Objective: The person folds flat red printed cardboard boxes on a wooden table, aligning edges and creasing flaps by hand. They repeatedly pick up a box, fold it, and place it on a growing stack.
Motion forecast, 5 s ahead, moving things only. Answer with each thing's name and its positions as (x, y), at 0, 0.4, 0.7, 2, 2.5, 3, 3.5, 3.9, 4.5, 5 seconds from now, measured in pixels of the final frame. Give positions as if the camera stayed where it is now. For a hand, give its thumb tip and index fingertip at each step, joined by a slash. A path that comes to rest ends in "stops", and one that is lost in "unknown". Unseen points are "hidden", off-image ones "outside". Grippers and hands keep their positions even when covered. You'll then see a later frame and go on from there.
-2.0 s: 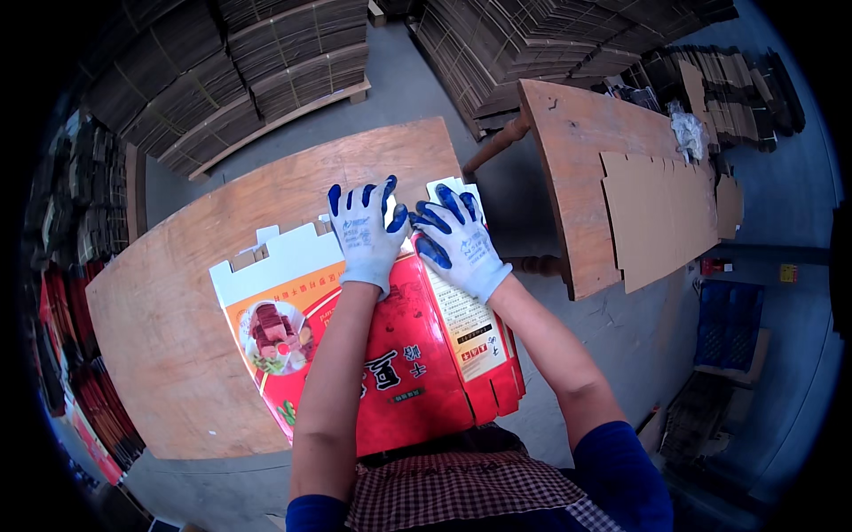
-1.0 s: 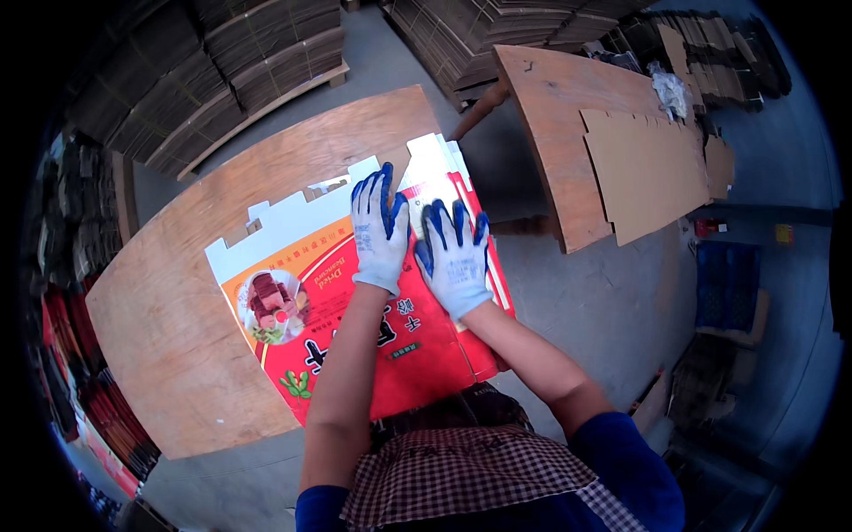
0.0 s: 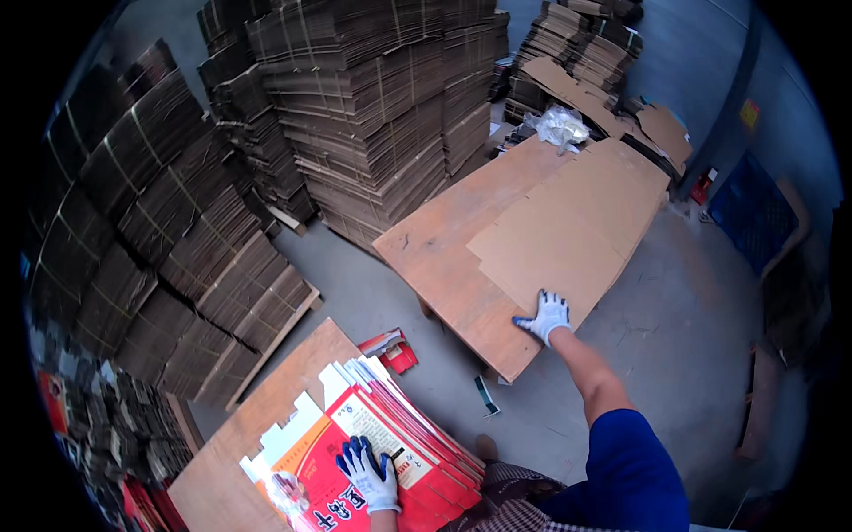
red printed cardboard box: (575, 226) (563, 259) (570, 268) (349, 460) (365, 465) (346, 477) stops
left hand: (389, 457)/(366, 439) (393, 448)/(368, 431) (357, 471)/(323, 462) (336, 469)/(306, 464) (373, 453)/(347, 438) (378, 456)/(349, 441) (375, 456)/(348, 442) (372, 455)/(344, 439) (335, 391)/(318, 373) (336, 389)/(320, 370)
right hand: (518, 324)/(546, 290) (535, 378)/(527, 352) (544, 336)/(531, 303) (436, 460)/(429, 429) (469, 388)/(472, 367) (423, 395)/(414, 386) (356, 408)/(344, 392) (354, 402)/(343, 387) stops

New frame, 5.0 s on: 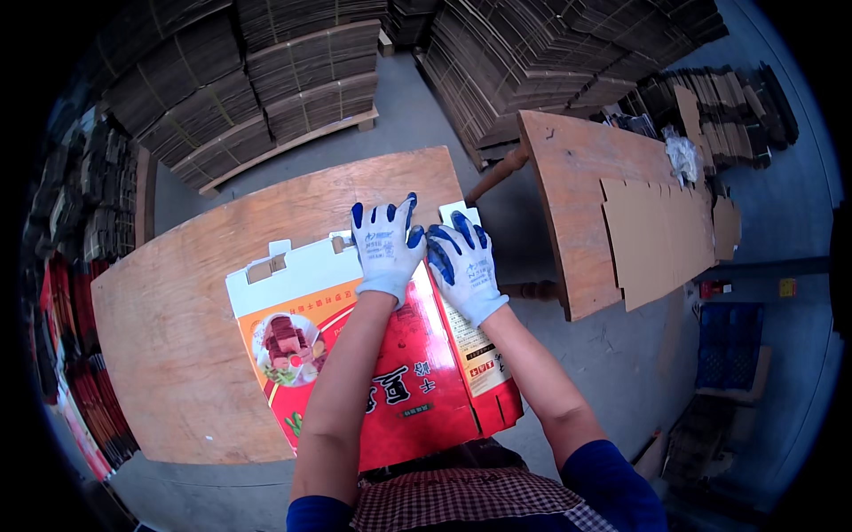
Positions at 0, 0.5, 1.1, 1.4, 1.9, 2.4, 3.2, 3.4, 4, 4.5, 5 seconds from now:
red printed cardboard box: (378, 348) (377, 350) (379, 350) (369, 348) (368, 341) (379, 304) (357, 308) (361, 318) (362, 316) (368, 311) (378, 311)
left hand: (417, 232)/(414, 199) (417, 228)/(415, 201) (389, 273)/(386, 247) (421, 333)/(417, 307) (418, 324)/(402, 294) (305, 340)/(259, 344) (446, 345)/(426, 329) (472, 361)/(464, 333) (483, 373)/(478, 348) (464, 353)/(454, 326) (310, 336)/(266, 333)
right hand: (434, 259)/(433, 235) (435, 259)/(434, 238) (435, 262)/(434, 242) (431, 263)/(434, 238) (464, 390)/(471, 358) (476, 320)/(493, 290) (441, 282)/(473, 230) (440, 291)/(476, 238) (436, 225)/(466, 183) (448, 273)/(468, 239) (457, 321)/(506, 288)

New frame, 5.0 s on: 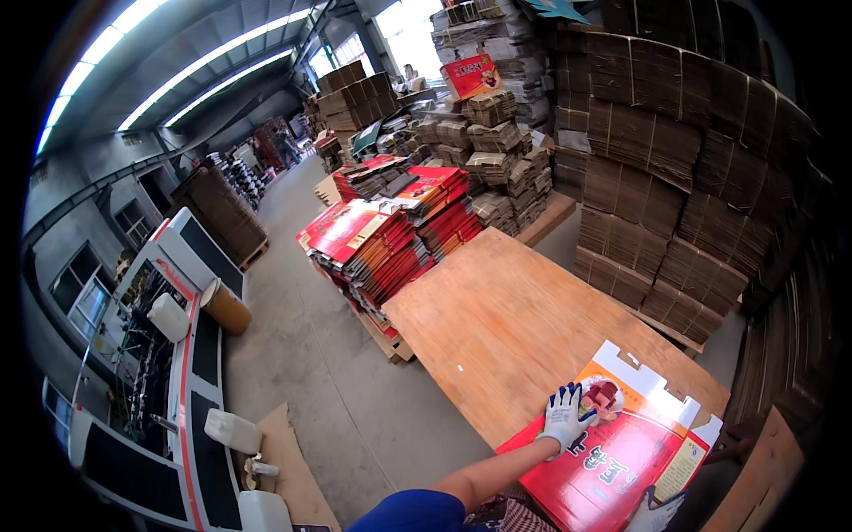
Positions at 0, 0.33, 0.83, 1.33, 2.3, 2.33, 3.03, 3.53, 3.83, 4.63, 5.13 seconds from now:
red printed cardboard box: (612, 450) (620, 443) (604, 448) (603, 457) (596, 444) (594, 443) (601, 448) (601, 448) (601, 448) hidden hidden
left hand: (595, 410)/(579, 382) (596, 414)/(579, 383) (584, 418)/(569, 386) (577, 421)/(571, 388) (629, 487)/(650, 471) (628, 487)/(650, 471) (619, 479)/(643, 462) (615, 513)/(640, 486) (618, 481)/(630, 462) (568, 414)/(567, 386) (651, 473)/(666, 442)
right hand: (650, 488)/(687, 494) (655, 487)/(689, 493) (646, 491)/(680, 488) (650, 496)/(683, 498) (605, 513)/(653, 499) (600, 515)/(648, 500) outside unknown

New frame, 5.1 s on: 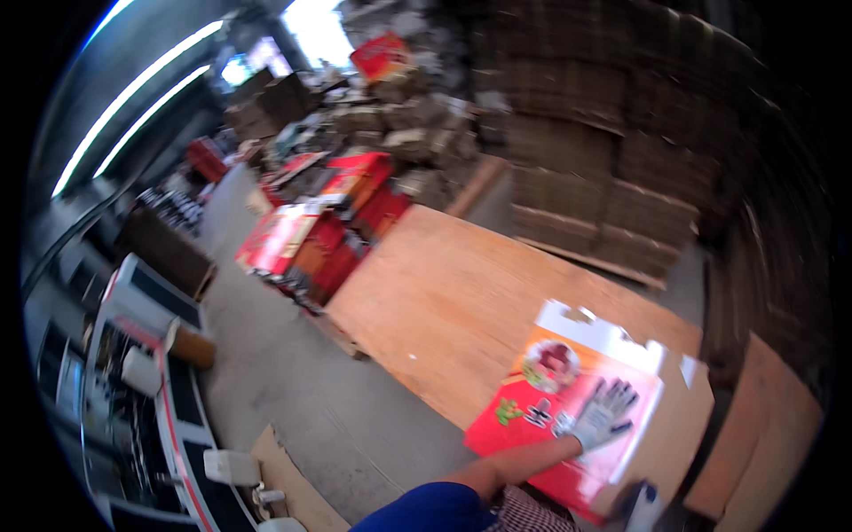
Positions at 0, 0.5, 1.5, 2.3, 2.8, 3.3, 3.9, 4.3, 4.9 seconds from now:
red printed cardboard box: (769, 446) (769, 446) (769, 446) (769, 446) hidden (773, 476) (772, 457) (669, 422) (600, 419)
left hand: (629, 425)/(636, 391) (614, 431)/(623, 398) (617, 433)/(624, 401) (610, 426)/(622, 399) (599, 414)/(599, 381) (596, 410)/(591, 376) (525, 377)/(498, 347) (520, 374)/(509, 355) (583, 405)/(581, 370)
right hand: (633, 492)/(631, 492) (696, 459)/(691, 453) (652, 386)/(657, 370) (605, 460)/(620, 440) (725, 493)/(740, 497) (653, 511)/(685, 495) unknown

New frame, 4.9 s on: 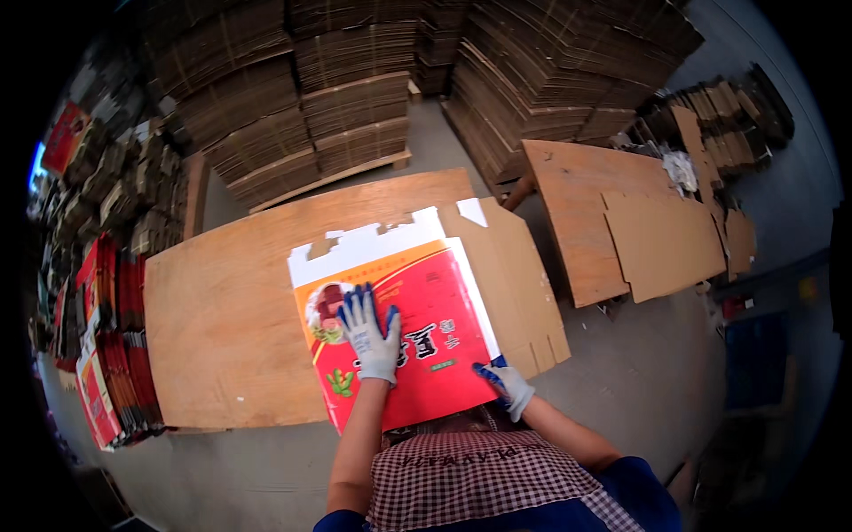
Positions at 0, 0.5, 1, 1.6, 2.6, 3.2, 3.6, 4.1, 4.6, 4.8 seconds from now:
red printed cardboard box: (666, 243) (666, 243) (666, 243) (666, 243) (666, 243) (664, 243) (662, 247) (649, 238) (434, 327) (411, 338)
left hand: (396, 315)/(366, 288) (447, 309)/(423, 277) (445, 310)/(423, 281) (445, 311)/(424, 279) (420, 310)/(400, 284) (414, 307)/(387, 283) (409, 305)/(392, 282) (367, 328)/(349, 301) (330, 328)/(324, 309) (316, 320)/(313, 300)
right hand: (477, 366)/(473, 367) (565, 296)/(556, 295) (461, 239)/(454, 218) (451, 248)/(446, 233) (580, 309)/(597, 294) (562, 332)/(588, 300) (594, 308)/(601, 290) (718, 286)/(710, 270) (536, 328)/(532, 304) (511, 335)/(503, 322)

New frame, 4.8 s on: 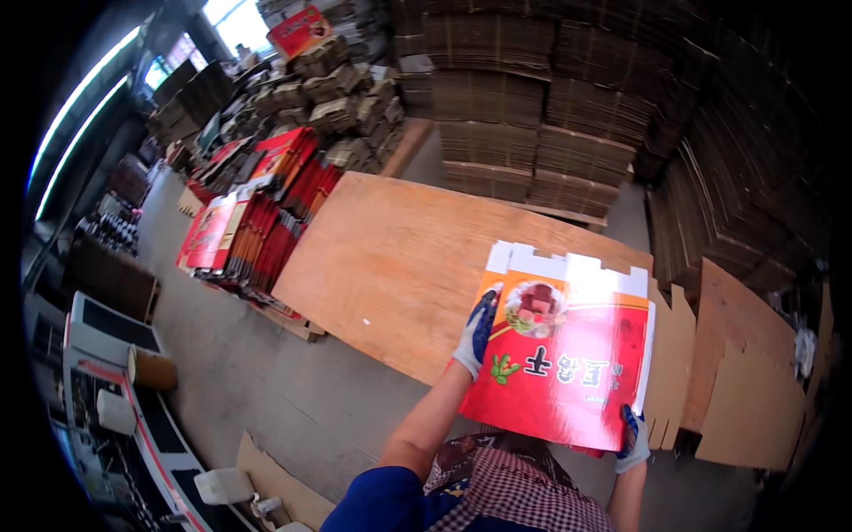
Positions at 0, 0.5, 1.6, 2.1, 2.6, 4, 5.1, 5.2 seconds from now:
red printed cardboard box: (572, 352) (555, 350) (567, 344) (560, 345) (562, 344) (573, 353) stops
left hand: (489, 305)/(494, 289) (599, 347)/(596, 315) (589, 358)/(588, 331) (590, 358)/(590, 330) (586, 354)/(588, 325) (682, 418)/(689, 391) (548, 360)/(547, 333) (529, 352)/(523, 328)
right hand: (623, 408)/(622, 395) (595, 405)/(588, 408) (638, 310)/(640, 293) (623, 314)/(625, 301) (601, 361)/(614, 340) (738, 449)/(736, 447) (638, 422)/(662, 403) (642, 425)/(657, 408)

